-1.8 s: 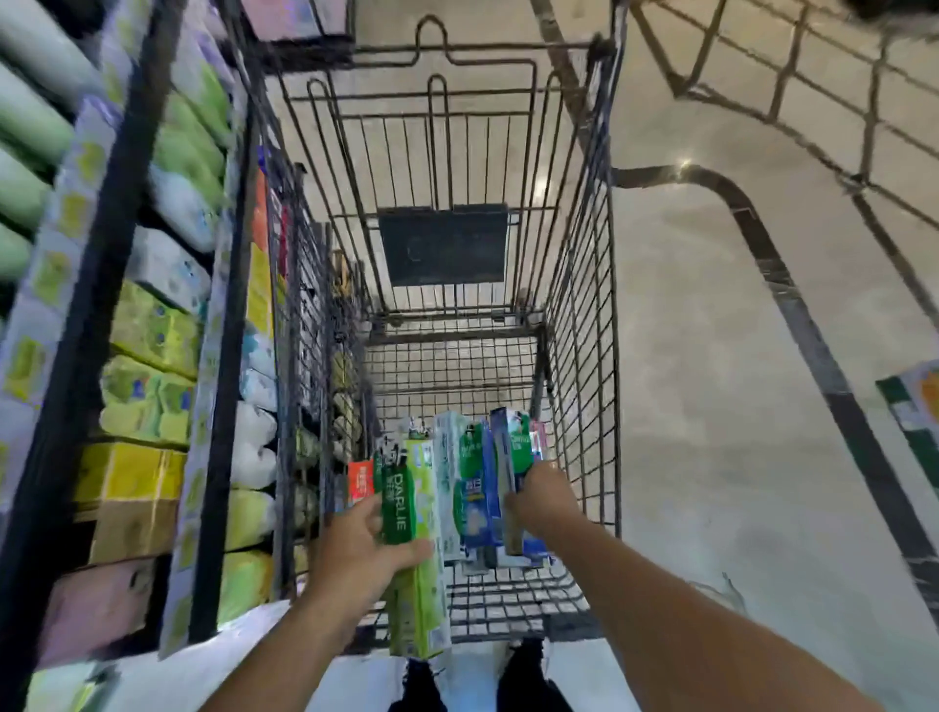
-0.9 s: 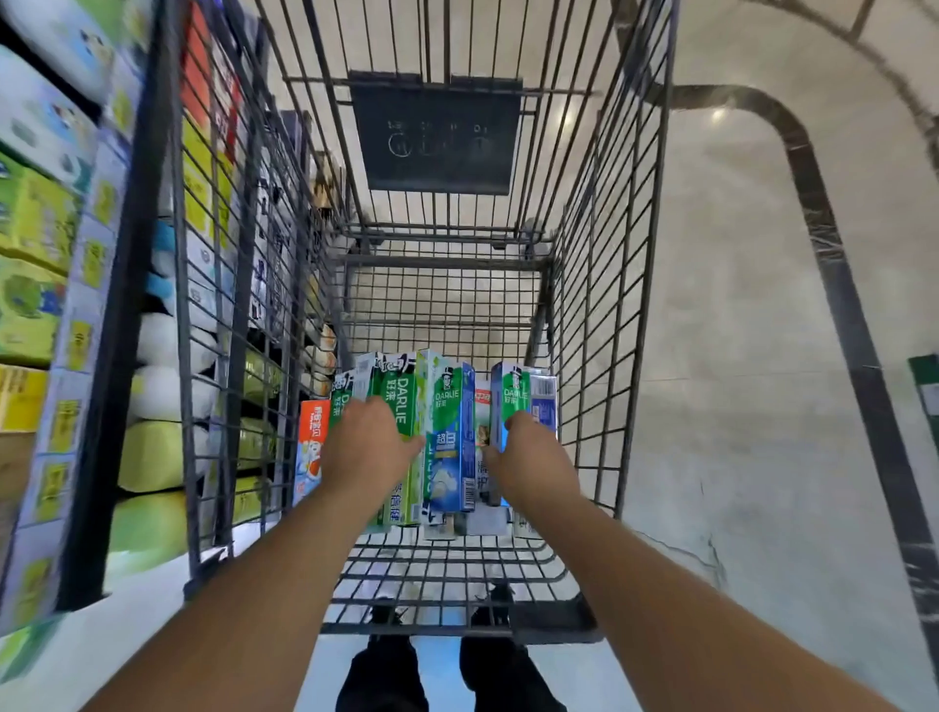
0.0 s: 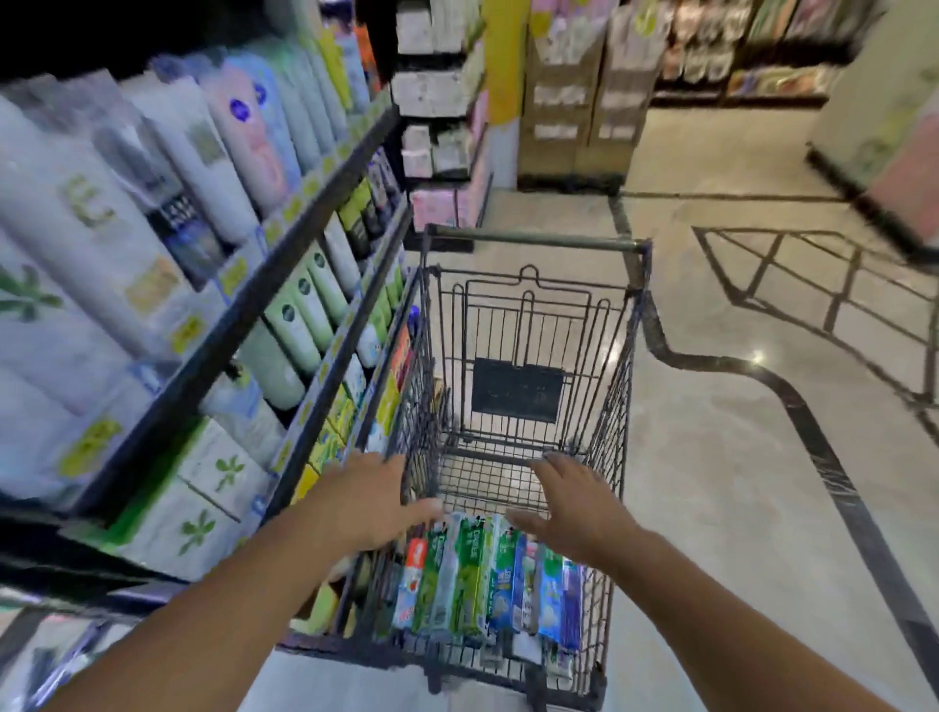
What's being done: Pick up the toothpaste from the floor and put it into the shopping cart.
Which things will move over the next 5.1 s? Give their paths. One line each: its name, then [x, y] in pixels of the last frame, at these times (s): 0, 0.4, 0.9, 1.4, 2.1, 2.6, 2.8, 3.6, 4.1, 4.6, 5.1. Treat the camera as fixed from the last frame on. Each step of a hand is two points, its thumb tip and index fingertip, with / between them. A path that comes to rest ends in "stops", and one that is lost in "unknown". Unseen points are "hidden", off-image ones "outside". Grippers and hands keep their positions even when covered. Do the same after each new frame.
left hand: [442, 505]/[396, 449] outside/[304, 562] unknown
right hand: [505, 511]/[528, 451] [402, 662]/[463, 531] unknown

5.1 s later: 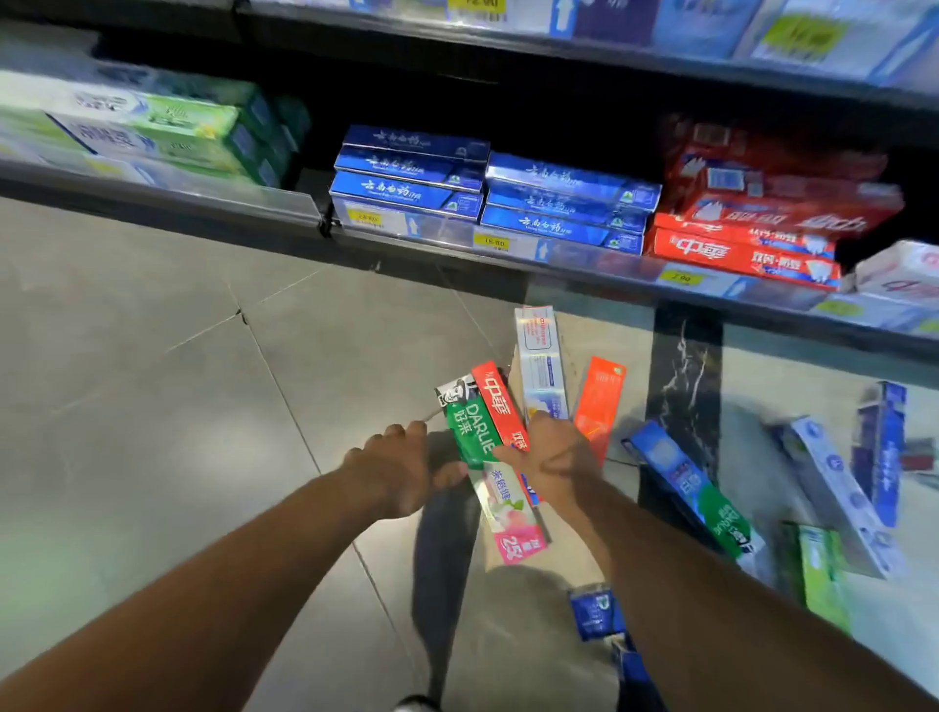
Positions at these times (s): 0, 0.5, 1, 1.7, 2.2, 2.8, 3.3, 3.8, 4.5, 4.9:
green and pink Darlie toothpaste box: [491, 468] [491, 468] [488, 472] [468, 425] hidden hidden hidden hidden hidden hidden
red toothpaste box: [506, 426] [511, 425] [605, 393] [667, 400] hidden hidden hidden hidden hidden hidden
left hand: [466, 463]/[423, 428] [467, 467]/[435, 435] [546, 434]/[455, 443] [490, 417]/[483, 409] unknown
right hand: [492, 448]/[527, 441] [511, 450]/[534, 433] [626, 438]/[643, 394] [707, 464]/[736, 402] unknown

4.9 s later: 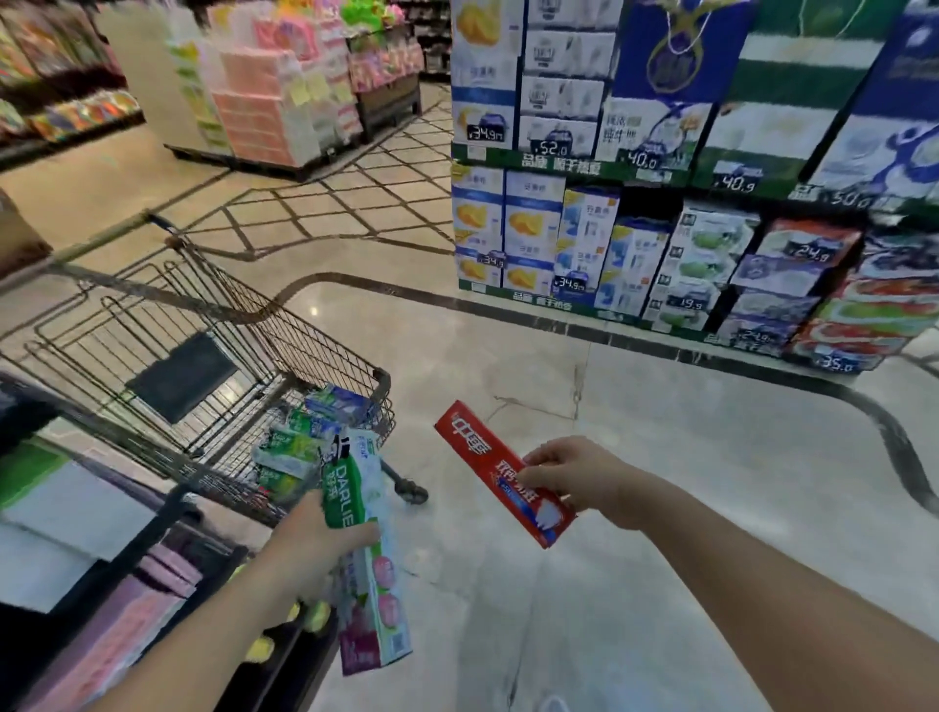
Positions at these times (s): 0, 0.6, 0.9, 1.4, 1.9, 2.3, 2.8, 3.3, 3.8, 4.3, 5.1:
green and pink Darlie toothpaste box: [364, 551] [291, 415] [251, 398] [275, 424] [306, 428] [313, 430] [314, 431] [314, 431] [314, 431] hidden hidden
red toothpaste box: [505, 474] [383, 342] [328, 347] [325, 411] [333, 423] [330, 414] [329, 414] [329, 414] [329, 414] hidden hidden
left hand: [384, 529]/[358, 507] [300, 389]/[276, 387] [259, 370]/[232, 370] [279, 393]/[252, 412] [299, 398]/[276, 417] [309, 402]/[276, 425] [235, 362]/[195, 384] [197, 321]/[124, 349] [249, 385]/[163, 439] outside unknown
right hand: [510, 473]/[520, 473] [379, 325]/[390, 331] [322, 330]/[330, 334] [323, 393]/[331, 394] [329, 410]/[333, 405] [322, 390]/[324, 388] [271, 338]/[272, 336] [232, 292]/[197, 275] [275, 345]/[225, 320] [271, 664]/[176, 677] outside

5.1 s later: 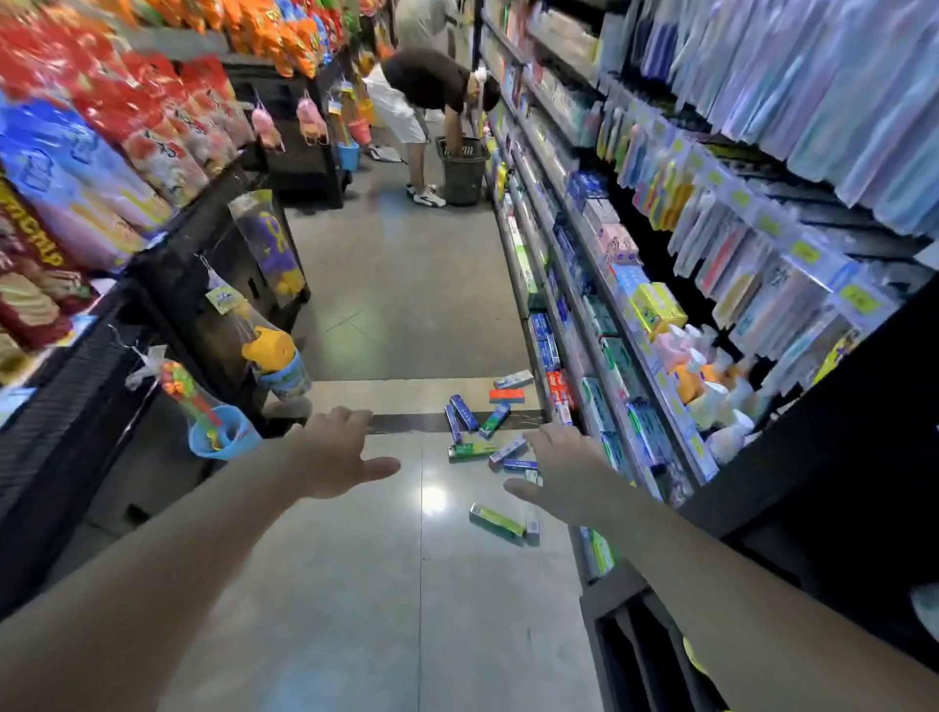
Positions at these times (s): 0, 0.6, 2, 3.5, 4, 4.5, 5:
dark blue toothpaste box: [453, 423] [453, 423] [453, 423] [450, 419] [485, 411] [501, 422] [507, 403]
dark blue toothpaste box: [464, 413] [464, 413] [464, 413] [464, 413] [464, 413] [464, 419] [486, 375]
left hand: [396, 461]/[364, 416] [331, 332]/[315, 310] [462, 238]/[463, 237] [469, 390]/[481, 390] [464, 397]/[478, 396] [456, 419]/[473, 417] [489, 371]/[492, 379]
right hand: [505, 480]/[527, 439] [402, 350]/[426, 328] [483, 261]/[506, 267] [453, 426]/[458, 424] [478, 414]/[481, 414] [493, 420]/[496, 425] [498, 401]/[501, 406]

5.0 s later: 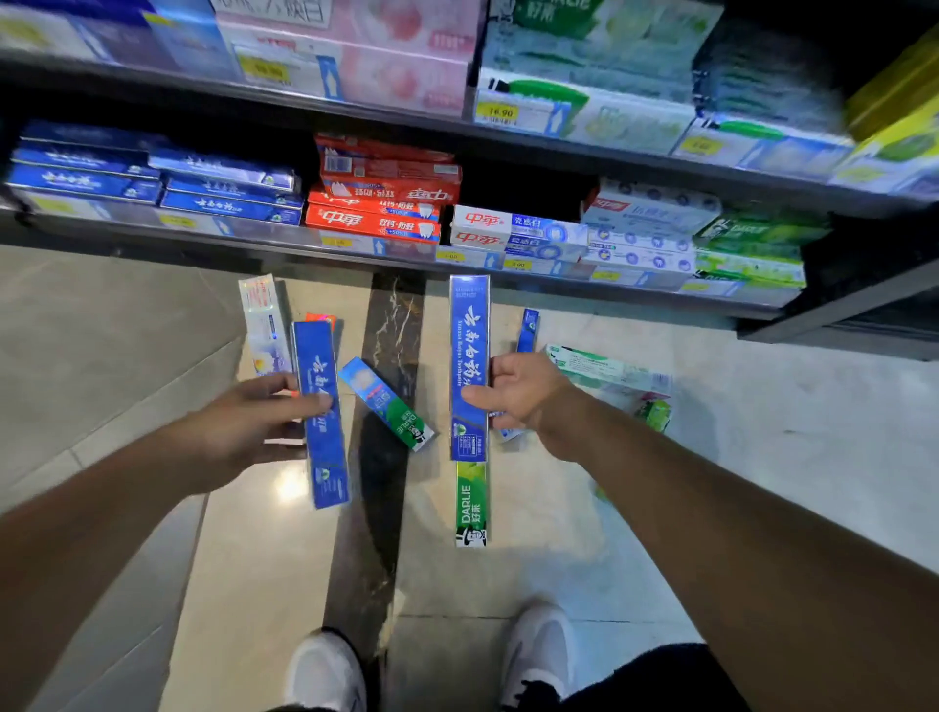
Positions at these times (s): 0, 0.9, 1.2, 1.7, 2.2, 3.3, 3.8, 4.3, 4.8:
dark blue toothpaste box: [469, 368] hidden hidden hidden hidden hidden hidden hidden outside
dark blue toothpaste box: [320, 414] hidden hidden hidden hidden hidden hidden hidden outside

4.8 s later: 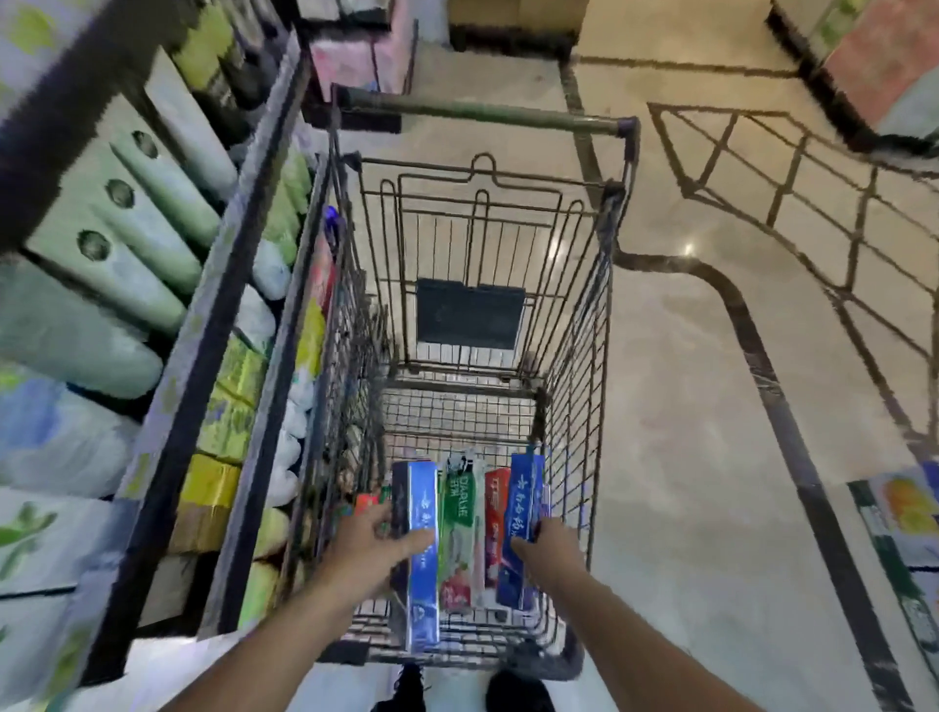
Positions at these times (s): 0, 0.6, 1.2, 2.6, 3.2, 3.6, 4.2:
dark blue toothpaste box: [521, 530] [495, 529] [494, 527] [498, 540] [498, 540] hidden hidden
dark blue toothpaste box: [417, 553] [422, 555] [412, 536] [369, 525] [369, 525] hidden hidden
left hand: [442, 529]/[405, 501] [432, 535]/[423, 526] [434, 518]/[395, 514] [437, 510]/[364, 366] unknown
right hand: [518, 541]/[526, 549] [492, 542]/[509, 528] [498, 533]/[521, 523] [632, 512]/[659, 391] outside unknown

